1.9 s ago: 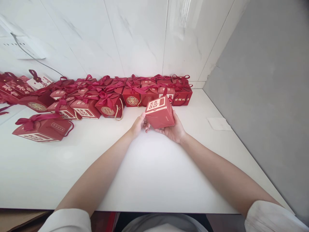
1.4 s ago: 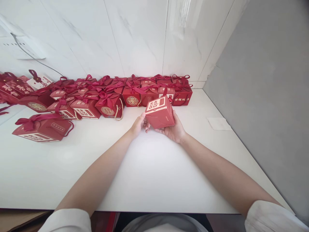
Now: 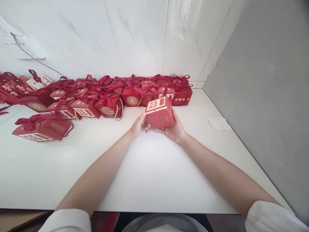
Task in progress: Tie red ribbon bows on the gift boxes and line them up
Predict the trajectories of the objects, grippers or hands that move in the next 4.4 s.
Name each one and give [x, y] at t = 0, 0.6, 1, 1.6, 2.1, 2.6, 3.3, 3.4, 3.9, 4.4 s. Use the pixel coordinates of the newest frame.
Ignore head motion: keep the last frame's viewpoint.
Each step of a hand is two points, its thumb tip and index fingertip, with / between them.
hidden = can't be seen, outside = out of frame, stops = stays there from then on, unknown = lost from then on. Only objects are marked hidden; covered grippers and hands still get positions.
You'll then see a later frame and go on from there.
red gift box with white double-happiness label: [160, 113] [160, 113] [160, 113] [160, 113] [160, 113] [162, 112] [147, 122] [145, 123] [142, 123] [143, 145]
left hand: [144, 111]/[149, 126] [143, 111]/[148, 126] [144, 111]/[148, 127] [143, 111]/[148, 127] [144, 111]/[148, 127] [146, 112]/[150, 122] [144, 112]/[141, 106] [142, 112]/[140, 106] [129, 106]/[130, 108] [141, 115]/[137, 110]
right hand: [174, 110]/[157, 113] [173, 110]/[158, 113] [174, 110]/[158, 113] [174, 110]/[158, 113] [174, 110]/[158, 113] [177, 109]/[162, 109] [151, 135]/[160, 108] [149, 139]/[157, 110] [155, 128]/[155, 118] [155, 129]/[154, 122]

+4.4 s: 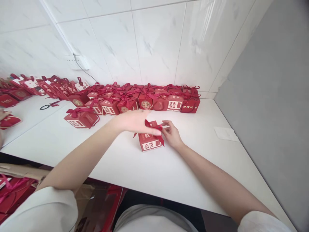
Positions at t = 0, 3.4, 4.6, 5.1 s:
red gift box with white double-happiness label: [150, 137] outside hidden hidden
red gift box with gold emblem, bow and rope handle: [127, 104] [127, 104] hidden [162, 123]
left hand: [151, 113]/[149, 110] [109, 123]/[112, 109] [158, 132]/[151, 108] [156, 129]/[153, 108]

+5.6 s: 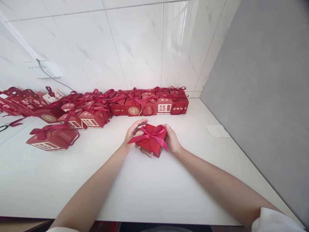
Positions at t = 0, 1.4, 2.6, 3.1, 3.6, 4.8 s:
red gift box with gold emblem, bow and rope handle: [152, 140] [147, 144] [146, 144] [150, 142] stops
left hand: [144, 130]/[147, 121] [139, 129]/[142, 134] [142, 130]/[136, 138] [142, 130]/[133, 141] [143, 132]/[136, 137] [151, 140]/[140, 138]

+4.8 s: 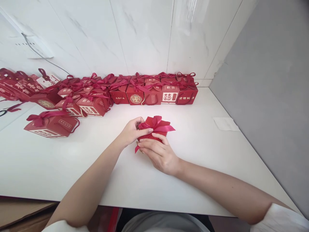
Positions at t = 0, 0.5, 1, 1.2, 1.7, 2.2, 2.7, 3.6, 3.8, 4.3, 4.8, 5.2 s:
red gift box with gold emblem, bow and rope handle: [153, 132] [154, 134] [154, 137] [154, 138] [154, 138] [154, 138] [155, 138] [154, 139] [154, 139] [155, 138] stops
left hand: [154, 131]/[142, 128] [153, 131]/[144, 127] [148, 127]/[148, 124] [147, 124]/[146, 125] [148, 125]/[145, 129] [144, 120]/[139, 129] [145, 129]/[143, 128] [143, 124]/[137, 135] [144, 125]/[138, 135] [155, 130]/[153, 125] [155, 131]/[153, 130] [155, 131]/[154, 131]
right hand: [146, 151]/[137, 151] [143, 162]/[136, 164] [168, 122]/[158, 123] [165, 125]/[158, 127] [165, 130]/[159, 128] [162, 126]/[167, 129] [162, 129]/[163, 131] [164, 128]/[168, 132] [163, 128]/[169, 132] [169, 127]/[173, 125] [165, 131]/[169, 130] [176, 135]/[182, 135]

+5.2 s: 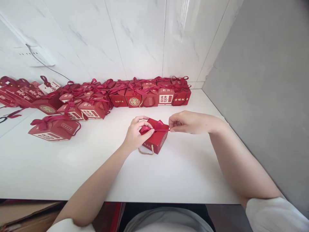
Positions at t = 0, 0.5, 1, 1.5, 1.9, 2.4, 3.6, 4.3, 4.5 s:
red gift box with gold emblem, bow and rope handle: [154, 136] [153, 136] [153, 137] [149, 137] [146, 137] [146, 136] [150, 136] [148, 140] [148, 140]
left hand: [153, 130]/[151, 130] [146, 125]/[145, 127] [148, 127]/[145, 136] [144, 124]/[139, 133] [142, 126]/[139, 134] [147, 124]/[151, 129] [152, 131]/[137, 134] [144, 125]/[142, 134] [144, 125]/[145, 135]
right hand: [172, 132]/[176, 132] [164, 118]/[161, 116] [158, 126]/[162, 131] [156, 127]/[160, 132] [155, 127]/[160, 133] [144, 140]/[146, 138] [138, 156]/[140, 160] [153, 120]/[149, 123] [150, 122]/[149, 128]

